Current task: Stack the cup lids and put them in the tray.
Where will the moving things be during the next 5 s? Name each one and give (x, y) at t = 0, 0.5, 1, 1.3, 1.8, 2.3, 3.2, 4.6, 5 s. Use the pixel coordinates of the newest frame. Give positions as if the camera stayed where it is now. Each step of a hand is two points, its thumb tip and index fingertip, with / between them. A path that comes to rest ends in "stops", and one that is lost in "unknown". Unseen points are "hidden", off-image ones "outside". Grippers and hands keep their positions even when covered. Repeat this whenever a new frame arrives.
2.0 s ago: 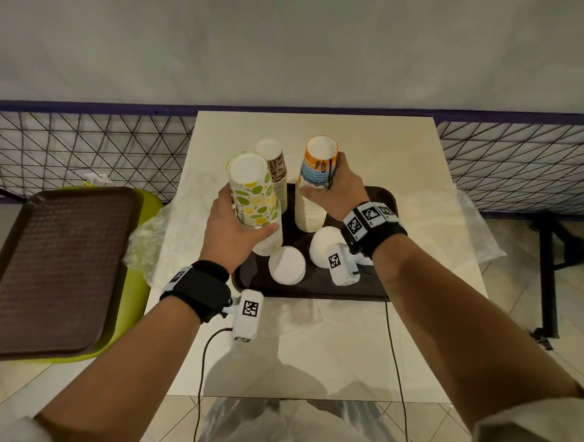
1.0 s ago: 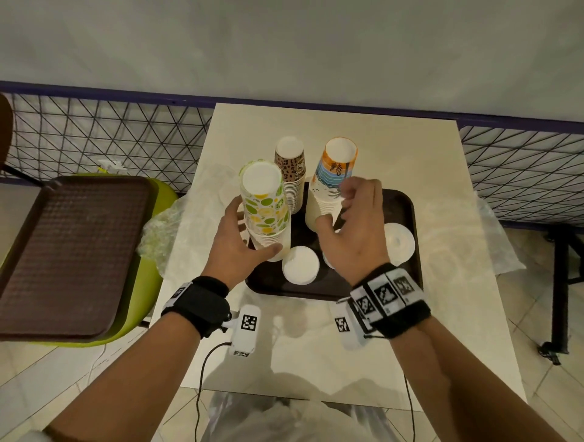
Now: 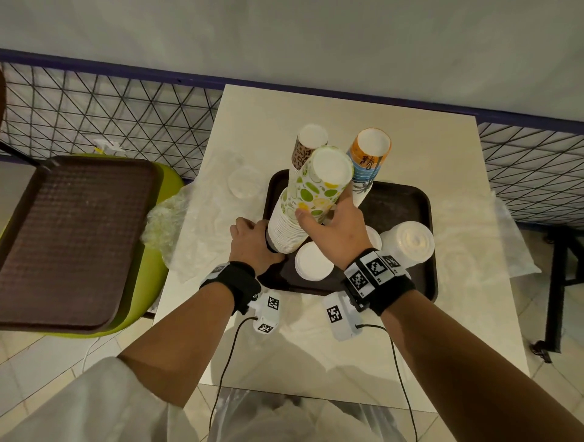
tall stack of citrus-print paper cups: (309, 199) (313, 195) (283, 167) (338, 147) (568, 114) (485, 116) (424, 160) (433, 166) (433, 166)
stack of orange and blue beach-print cups: (366, 164) (366, 164) (366, 164) (366, 164) (366, 164) (366, 164) (366, 164) (366, 164) (357, 176)
stack of brown leopard-print cups: (306, 150) (306, 150) (306, 150) (306, 150) (306, 150) (306, 150) (306, 150) (306, 150) (317, 167)
left hand: (285, 256)/(266, 232) (288, 250)/(261, 230) (275, 252)/(252, 230) (309, 272)/(284, 246) (469, 249)/(439, 207) (471, 198)/(422, 162) (417, 215)/(398, 188) (332, 132)/(343, 70) (328, 178)/(330, 125)
right hand: (300, 210)/(325, 180) (305, 207)/(330, 181) (275, 189)/(302, 144) (344, 186)/(379, 117) outside (502, 131)/(520, 95) (430, 177)/(448, 140) (407, 185)/(437, 132) (347, 184)/(377, 147)

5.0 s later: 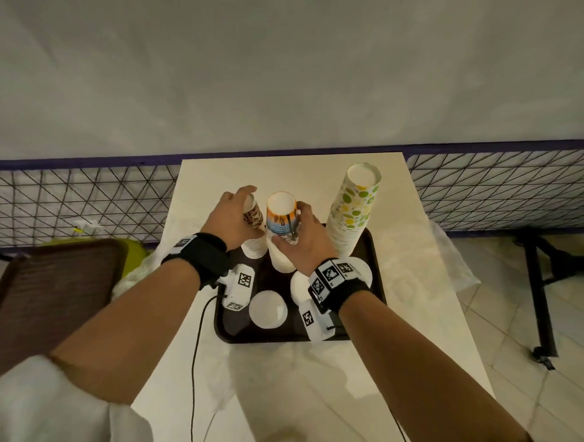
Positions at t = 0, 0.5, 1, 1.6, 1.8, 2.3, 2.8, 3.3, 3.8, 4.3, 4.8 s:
stack of orange and blue beach-print cups: (282, 230) (299, 220) stops
stack of small white lids: (268, 309) (268, 309) (268, 309) (268, 309) (268, 309) (268, 309) (268, 309) (264, 308) (255, 290) stops
left hand: (260, 234)/(256, 190) (254, 240)/(260, 201) (257, 239)/(264, 203) (257, 240)/(265, 196) (253, 236)/(248, 184) (244, 307)/(237, 281) (259, 303)/(250, 289) (256, 303)/(258, 297) (246, 283)/(248, 279) (249, 279)/(250, 276) (231, 288)/(229, 282)
right hand: (272, 238)/(295, 203) (291, 226)/(314, 198) (288, 227)/(314, 201) (289, 227)/(314, 201) (291, 233)/(322, 200) (297, 331)/(297, 331) (275, 312)/(282, 323) (272, 306)/(271, 319) (258, 285)/(260, 304) (262, 284)/(264, 294) (310, 314)/(311, 321)

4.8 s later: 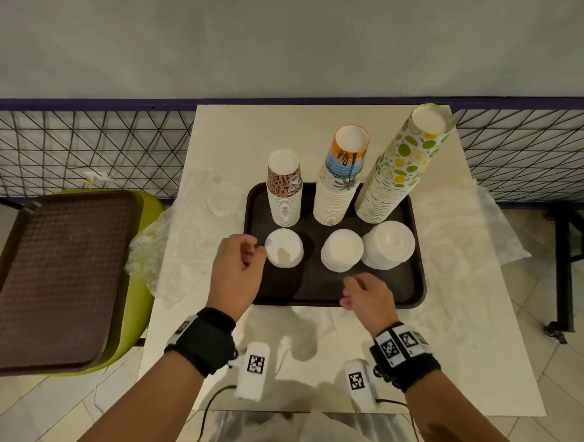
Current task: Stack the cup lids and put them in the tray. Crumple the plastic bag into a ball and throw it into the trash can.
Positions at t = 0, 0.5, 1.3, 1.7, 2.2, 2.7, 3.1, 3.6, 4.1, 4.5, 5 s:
clear plastic bag: (476, 232) (476, 232) (476, 232) (476, 232) (476, 232) (476, 232) (476, 232) (461, 241) (481, 257) (511, 266) (482, 281)
left hand: (261, 248)/(259, 241) (339, 252)/(323, 252) (329, 255)/(328, 264) (386, 284)/(371, 260) (401, 249)/(379, 242) (396, 249)/(385, 244) (398, 266)/(383, 257) (432, 290)/(426, 265) (430, 289)/(424, 263) (431, 288)/(424, 262) (484, 314)/(451, 269)
right hand: (345, 279)/(344, 287) (352, 262)/(345, 267) (352, 261)/(345, 271) (420, 257)/(436, 228) (402, 242)/(399, 225) (398, 242)/(395, 226) (437, 240)/(429, 229) (446, 256)/(447, 248) (489, 241)/(482, 243) (569, 260)/(558, 264) (531, 303)/(526, 313)

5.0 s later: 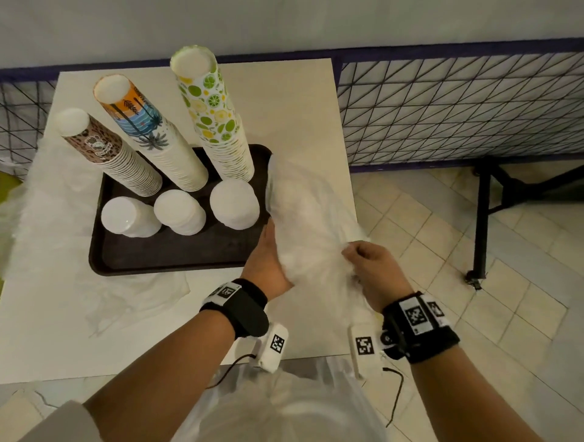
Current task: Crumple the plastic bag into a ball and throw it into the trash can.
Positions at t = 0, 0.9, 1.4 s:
clear plastic bag: (313, 232) (277, 256) (208, 269)
left hand: (309, 263)/(289, 224) (275, 235)/(275, 233) (209, 273)/(211, 259)
right hand: (345, 249)/(339, 258) (283, 252)/(286, 245) (253, 303)/(265, 276)

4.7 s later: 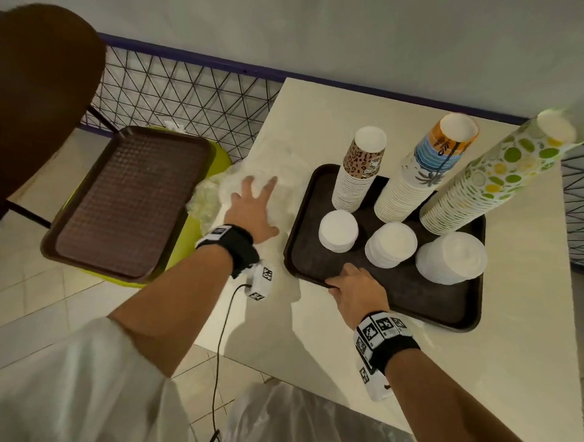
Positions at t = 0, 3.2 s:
clear plastic bag: (245, 193) (419, 300)
clear plastic bag: (246, 196) (419, 300)
clear plastic bag: (245, 190) (413, 294)
left hand: (276, 231)/(275, 180) (424, 308)/(442, 279)
right hand: (332, 289)/(326, 282) (474, 322)/(424, 263)

